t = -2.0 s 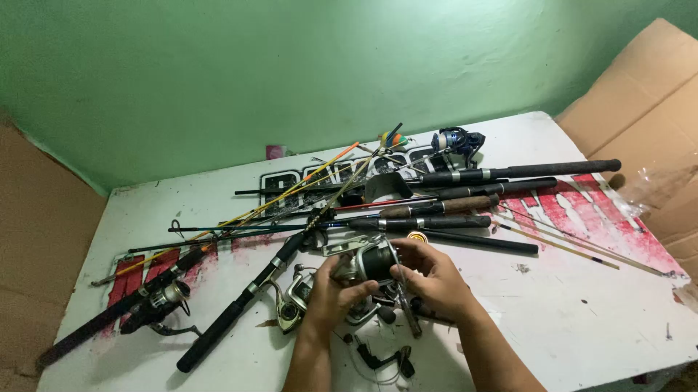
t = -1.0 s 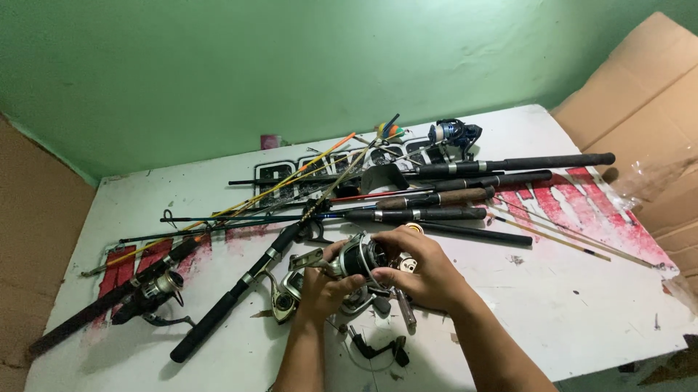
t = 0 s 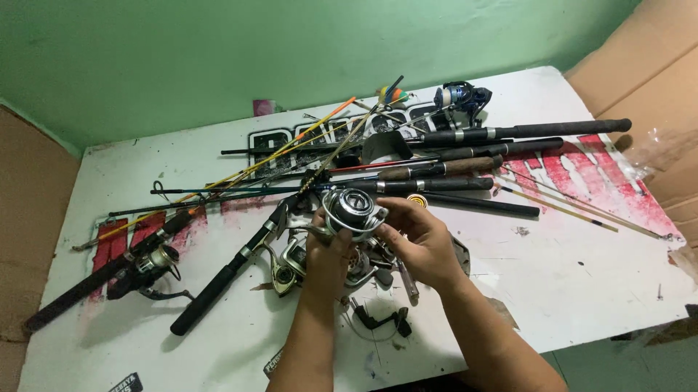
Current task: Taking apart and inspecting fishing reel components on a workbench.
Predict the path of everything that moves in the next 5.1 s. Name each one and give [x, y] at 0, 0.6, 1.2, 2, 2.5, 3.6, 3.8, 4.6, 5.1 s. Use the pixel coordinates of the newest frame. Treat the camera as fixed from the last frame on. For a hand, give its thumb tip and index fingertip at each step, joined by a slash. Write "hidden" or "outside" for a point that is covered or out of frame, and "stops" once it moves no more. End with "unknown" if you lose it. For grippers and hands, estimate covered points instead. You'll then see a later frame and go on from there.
silver spinning reel with dark green line: [350, 215] [358, 226] [359, 230] [361, 228] [348, 218] [360, 198] [363, 201] [349, 204] [313, 207]
left hand: [354, 226]/[339, 203] [377, 245]/[353, 209] [376, 245]/[363, 220] [376, 248]/[363, 211] [345, 231]/[344, 204] [361, 218]/[358, 196] [373, 217]/[367, 195] [351, 221]/[337, 207] [316, 212]/[305, 203]
right hand: [381, 230]/[381, 201] [376, 236]/[375, 199] [375, 241]/[378, 208] [385, 233]/[384, 210] [371, 250]/[367, 206] [377, 233]/[379, 196] [380, 230]/[380, 207] [393, 209]/[386, 205] [440, 176]/[439, 173]

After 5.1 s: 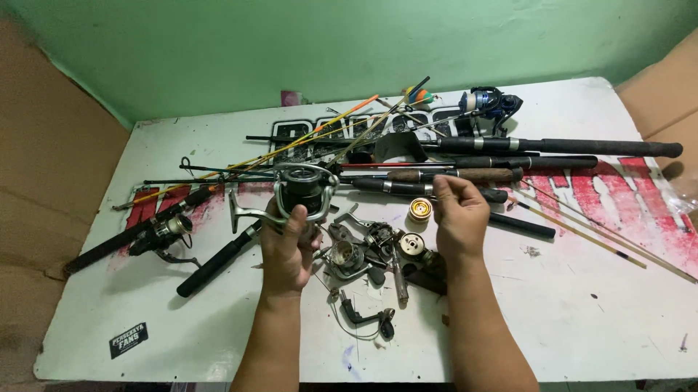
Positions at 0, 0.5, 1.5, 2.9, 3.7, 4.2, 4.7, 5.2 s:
silver spinning reel with dark green line: [300, 197] [331, 215] [301, 205] [340, 223] [318, 209] [323, 220] [332, 227] [340, 229]
left hand: [301, 203]/[294, 193] [337, 225]/[330, 198] [292, 211]/[283, 194] [340, 238]/[328, 202] [306, 210]/[307, 194] [314, 223]/[316, 205] [327, 234]/[320, 202] [340, 238]/[330, 207]
right hand: [437, 179]/[437, 177] [390, 214]/[374, 178] [420, 195]/[425, 193] [372, 248]/[362, 214] [364, 245]/[362, 238] [400, 196]/[398, 203] [412, 196]/[410, 201] [369, 238]/[367, 228]

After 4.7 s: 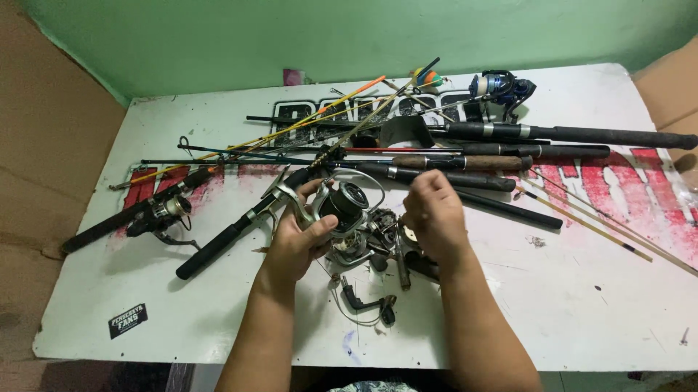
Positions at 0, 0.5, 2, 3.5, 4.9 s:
silver spinning reel with dark green line: [337, 210] [346, 212] [334, 229] [334, 258] [329, 263]
left hand: [332, 217]/[326, 184] [346, 222]/[335, 190] [332, 242]/[333, 207] [337, 284]/[344, 232] [317, 288]/[339, 240]
right hand: [420, 182]/[418, 187] [375, 223]/[373, 212] [416, 187]/[417, 199] [354, 220]/[355, 218] [422, 209]/[417, 191]

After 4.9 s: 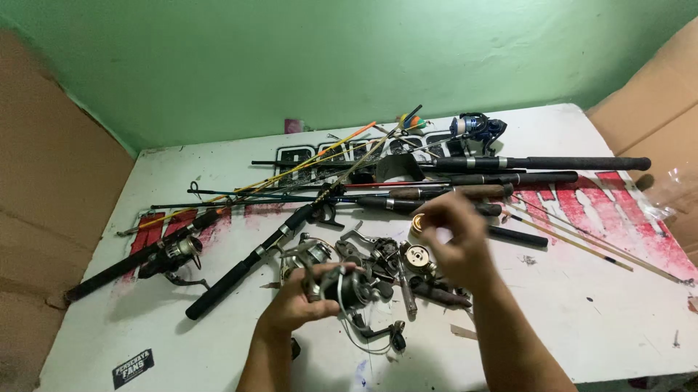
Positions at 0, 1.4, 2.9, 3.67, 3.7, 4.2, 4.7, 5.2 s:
silver spinning reel with dark green line: [342, 290] [338, 271] [345, 283] [341, 262] [341, 262] [345, 275] stops
left hand: [333, 315]/[350, 267] [328, 287]/[333, 252] [351, 310]/[356, 264] [350, 284]/[340, 245] [351, 286]/[339, 244] [361, 296]/[350, 260] [357, 302]/[349, 265] [351, 308]/[350, 261]
right hand: [424, 232]/[419, 216] [379, 277]/[368, 269] [373, 261]/[369, 263] [373, 285]/[371, 282] [373, 283]/[371, 279] [369, 277]/[368, 273] [366, 273]/[365, 270] [374, 264]/[369, 265]

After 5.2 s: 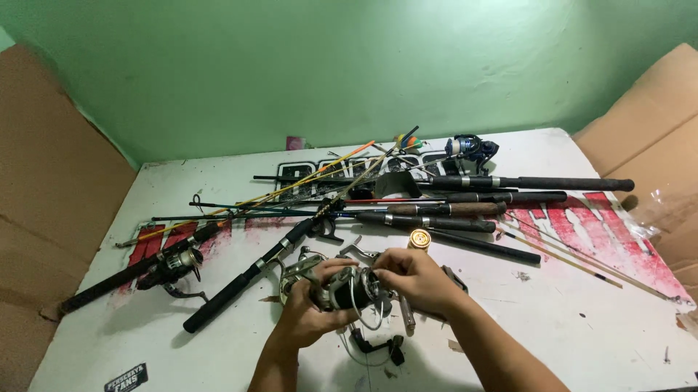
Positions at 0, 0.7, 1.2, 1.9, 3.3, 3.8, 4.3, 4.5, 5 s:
silver spinning reel with dark green line: [349, 289] [347, 281] [361, 297] [349, 291] [348, 294] [347, 290] [353, 289] [357, 296] [368, 313]
left hand: [357, 320]/[357, 274] [361, 301]/[349, 264] [369, 324]/[368, 284] [358, 316]/[355, 277] [357, 322]/[349, 276] [355, 314]/[345, 273] [366, 312]/[350, 266] [369, 324]/[360, 276] [374, 346]/[375, 300]
right hand: [378, 277]/[373, 278] [388, 292]/[384, 287] [385, 281]/[381, 278] [388, 298]/[382, 288] [381, 289]/[374, 282] [388, 299]/[384, 294] [385, 309]/[383, 303] [382, 297]/[380, 294] [375, 288]/[376, 283]

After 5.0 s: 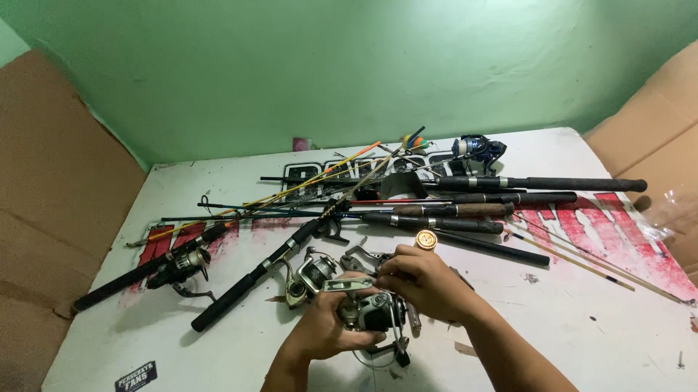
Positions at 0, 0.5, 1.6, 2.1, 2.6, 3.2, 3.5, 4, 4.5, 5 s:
silver spinning reel with dark green line: [372, 310] [361, 300] [356, 276] [358, 272] [356, 269] [353, 267] [359, 271] [361, 267] stops
left hand: [378, 343]/[379, 297] [365, 326]/[364, 281] [360, 291]/[348, 255] [370, 286]/[351, 255] [363, 285]/[343, 254] [362, 286]/[353, 241] [364, 285]/[359, 240] [349, 284]/[360, 250] [363, 287]/[357, 251] [364, 283]/[353, 250]
right hand: [380, 286]/[380, 281] [381, 284]/[381, 288] [388, 266]/[384, 268] [376, 276]/[366, 243] [378, 281]/[368, 241] [372, 271]/[367, 246] [378, 275]/[373, 248] [385, 270]/[378, 245] [375, 276]/[370, 247] [376, 274]/[371, 244]

